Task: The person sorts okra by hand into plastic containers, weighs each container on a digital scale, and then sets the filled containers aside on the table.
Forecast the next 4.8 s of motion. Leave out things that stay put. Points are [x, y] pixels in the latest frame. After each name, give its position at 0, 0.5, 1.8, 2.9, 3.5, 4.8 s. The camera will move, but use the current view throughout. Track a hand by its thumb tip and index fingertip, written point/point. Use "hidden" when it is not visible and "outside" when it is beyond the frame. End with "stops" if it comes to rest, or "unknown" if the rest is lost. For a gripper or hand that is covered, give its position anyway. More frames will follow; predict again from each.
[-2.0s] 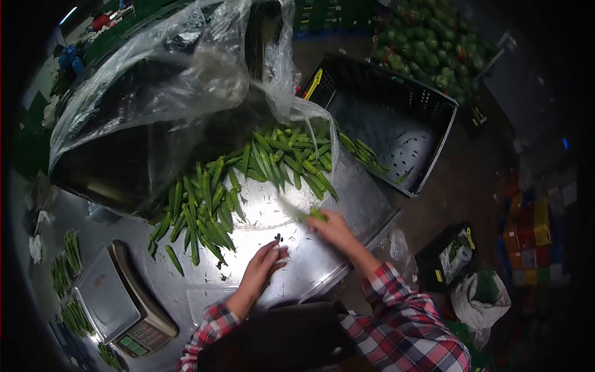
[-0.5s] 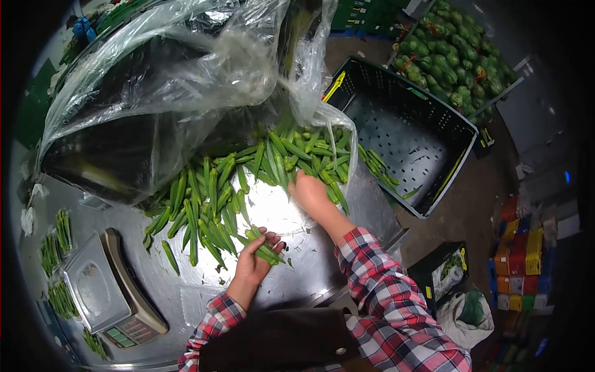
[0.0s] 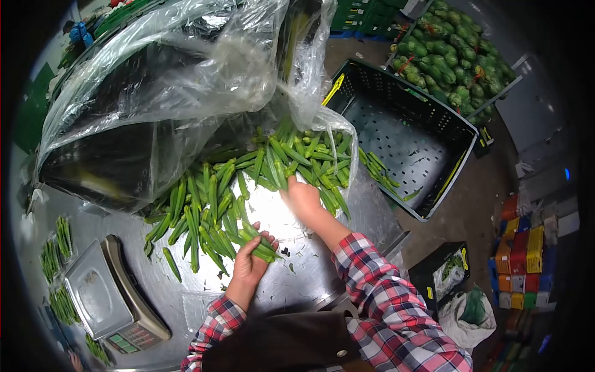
handful of okra: [258, 246] [240, 266] [234, 319] hidden hidden hidden
left hand: [257, 238]/[257, 225] [253, 275]/[249, 252] [234, 338]/[225, 329] [286, 238]/[290, 229] [288, 247]/[296, 242] [276, 241]/[280, 235]
right hand: [281, 191]/[293, 190] [300, 174]/[295, 166] [246, 282]/[246, 275] [318, 223]/[324, 219] [335, 201]/[343, 199] [298, 190]/[308, 187]

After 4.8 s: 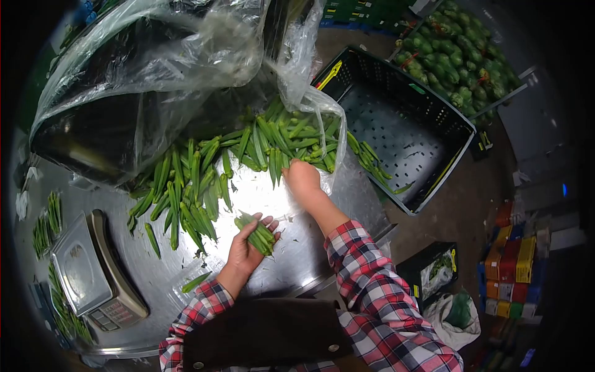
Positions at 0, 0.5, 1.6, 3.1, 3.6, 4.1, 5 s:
clear plastic tray: [193, 284] [193, 284] [193, 284] [193, 284] [193, 284] [193, 284] [181, 295]
handful of okra: [257, 233] [249, 226] [187, 300] [190, 290] [190, 290] hidden hidden
green okra pod: hidden hidden hidden [252, 248] [165, 294] hidden hidden
left hand: [254, 222]/[259, 216] [249, 219]/[253, 208] [185, 309]/[170, 295] [244, 236]/[253, 225] [177, 292]/[174, 282] [199, 316]/[179, 301] [165, 320]/[147, 306]
right hand: [283, 171]/[294, 170] [276, 175]/[285, 174] [217, 305]/[214, 298] [278, 230]/[283, 227] [262, 171]/[273, 163] [250, 256]/[246, 250] [211, 284]/[215, 281]

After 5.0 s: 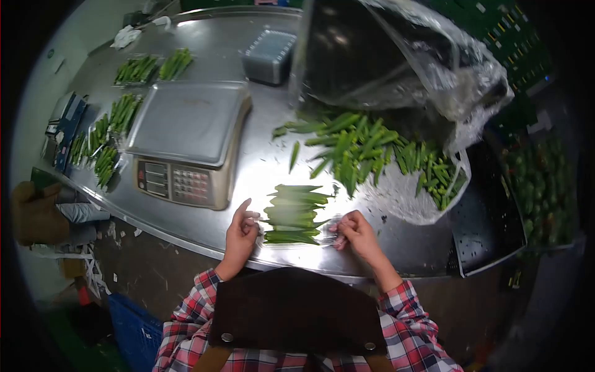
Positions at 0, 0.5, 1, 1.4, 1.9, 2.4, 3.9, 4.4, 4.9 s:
clear plastic tray: [296, 216] [209, 141] [207, 139] [207, 139] [164, 163] [85, 116] [102, 104] stops
clear plastic tray: hidden hidden hidden hidden hidden hidden [285, 162] [290, 233] [273, 223]
left hand: [256, 225]/[249, 201] [153, 192]/[154, 181] [181, 215]/[187, 210] [161, 192]/[173, 192] [122, 178]/[139, 172] [74, 133]/[79, 127] [138, 128]/[140, 106] [267, 234]/[276, 216] [289, 234]/[292, 225]
right hand: [341, 223]/[342, 224] [244, 148]/[251, 150] [269, 149]/[272, 155] [236, 158]/[239, 154] [178, 167]/[185, 162] [185, 89]/[189, 91] [277, 221]/[273, 211] [322, 253]/[316, 240] [460, 158]/[472, 155]

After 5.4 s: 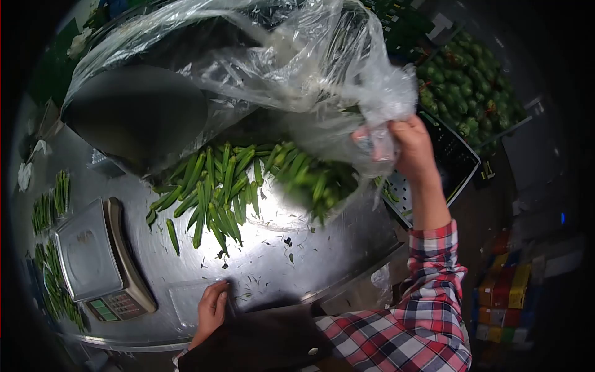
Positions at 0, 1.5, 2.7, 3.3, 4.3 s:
large clear plastic bag: [251, 84] [222, 115] stops
handful of okra: hidden [237, 239] [244, 292] [198, 322] [197, 334]
left hand: [223, 294]/[226, 288] [239, 248]/[231, 241] [244, 289]/[247, 267] [202, 331]/[196, 309] [194, 323]/[189, 312]
right hand: [388, 118]/[371, 104] [307, 217]/[308, 207] [258, 249]/[262, 244] [232, 226]/[230, 222] [254, 270]/[252, 264]

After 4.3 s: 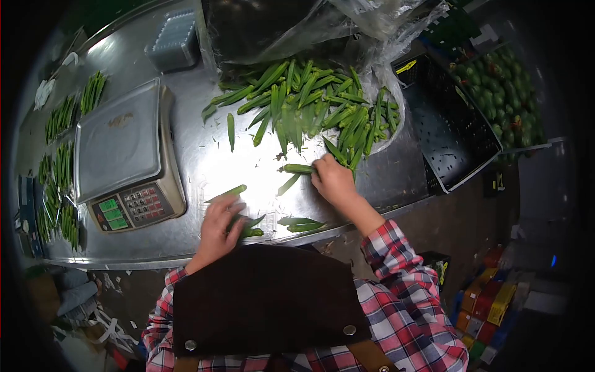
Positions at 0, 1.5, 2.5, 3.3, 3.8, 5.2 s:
clear plastic tray: [234, 214] [234, 214] [234, 214] [239, 198] stops
handful of okra: [298, 169] [307, 202] [259, 212] [244, 196] [237, 196] hidden
left hand: [243, 219]/[242, 205] [309, 191]/[312, 185] [251, 224]/[262, 199] [241, 224]/[230, 193] [212, 226]/[197, 206] [202, 227]/[191, 207]
right hand: [317, 174]/[317, 167] [354, 171]/[358, 179] [355, 194]/[359, 192] [310, 223]/[311, 214] [315, 227]/[313, 218] [277, 202]/[282, 200]

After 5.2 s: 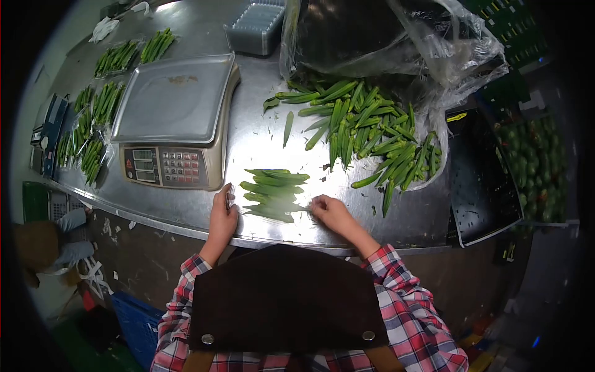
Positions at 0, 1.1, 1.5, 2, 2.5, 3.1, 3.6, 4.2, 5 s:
clear plastic tray: [273, 195] [194, 110] [194, 110] [194, 110] [194, 110] [194, 110] [194, 110] [194, 110] [202, 113]
few okra pods: hidden hidden hidden hidden hidden [383, 196] [220, 93] [210, 90] hidden
left hand: [232, 208]/[228, 186] [232, 218]/[234, 207] [246, 214]/[251, 206] [263, 218]/[268, 215] [280, 221]/[283, 218] [282, 224]/[284, 220] [200, 213]/[208, 209] [174, 212]/[184, 209] [153, 198]/[162, 191]
right hand: [311, 208]/[316, 207] [266, 204]/[258, 204] [305, 272]/[303, 267] [393, 207]/[393, 209] [407, 186]/[410, 191] [381, 206]/[391, 205] [212, 103]/[221, 89] [264, 109]/[268, 105] [239, 121]/[244, 118]

